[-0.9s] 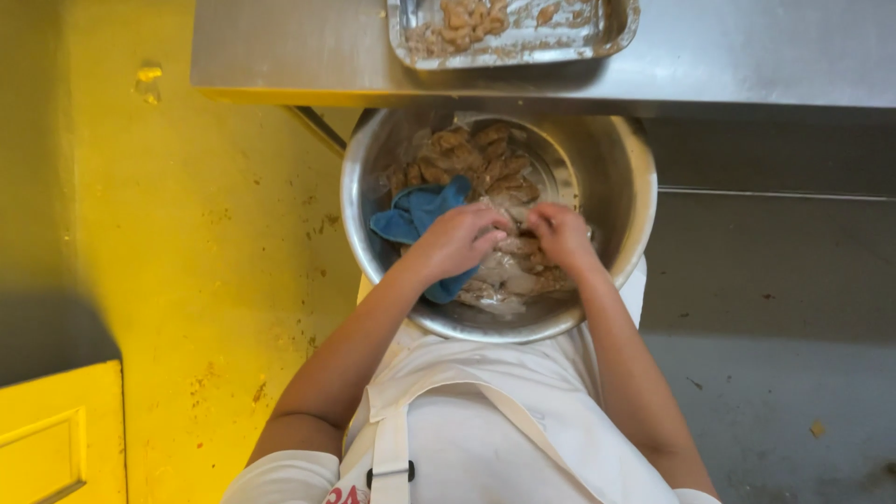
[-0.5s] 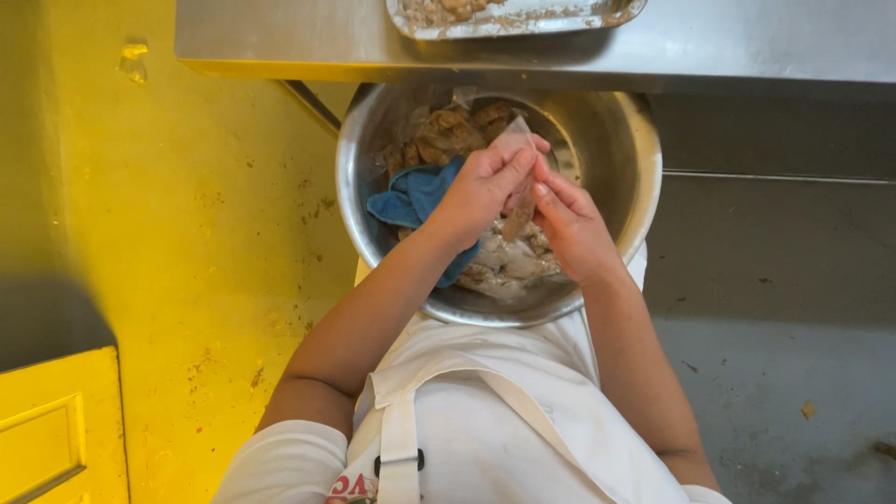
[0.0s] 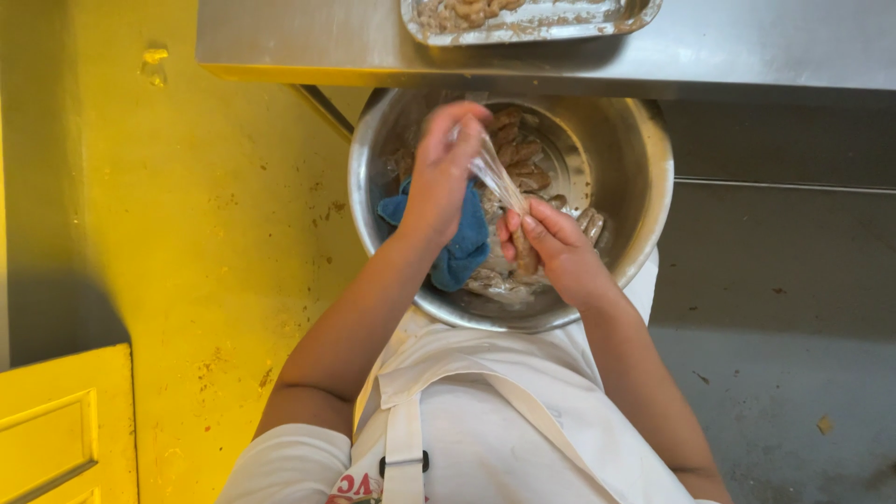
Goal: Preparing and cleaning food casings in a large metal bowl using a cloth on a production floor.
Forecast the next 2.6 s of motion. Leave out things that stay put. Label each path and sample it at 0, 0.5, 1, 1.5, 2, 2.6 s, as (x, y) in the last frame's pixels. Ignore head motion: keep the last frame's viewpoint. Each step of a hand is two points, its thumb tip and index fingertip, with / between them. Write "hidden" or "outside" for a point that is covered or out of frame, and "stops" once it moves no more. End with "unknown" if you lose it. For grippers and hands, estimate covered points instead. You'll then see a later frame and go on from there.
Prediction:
small clear casing with brown filling: (518, 231) (581, 223) (649, 215) hidden hidden (533, 230)
left hand: (481, 127)/(493, 132) (531, 227)/(531, 219) (440, 36)/(465, 16) (539, 214)/(546, 242) (568, 205)/(571, 213) (517, 226)/(520, 216)
right hand: (524, 216)/(510, 223) (534, 232)/(537, 241) (660, 220)/(638, 230) (535, 182)/(538, 188) (555, 187)/(553, 192) (533, 224)/(530, 224)

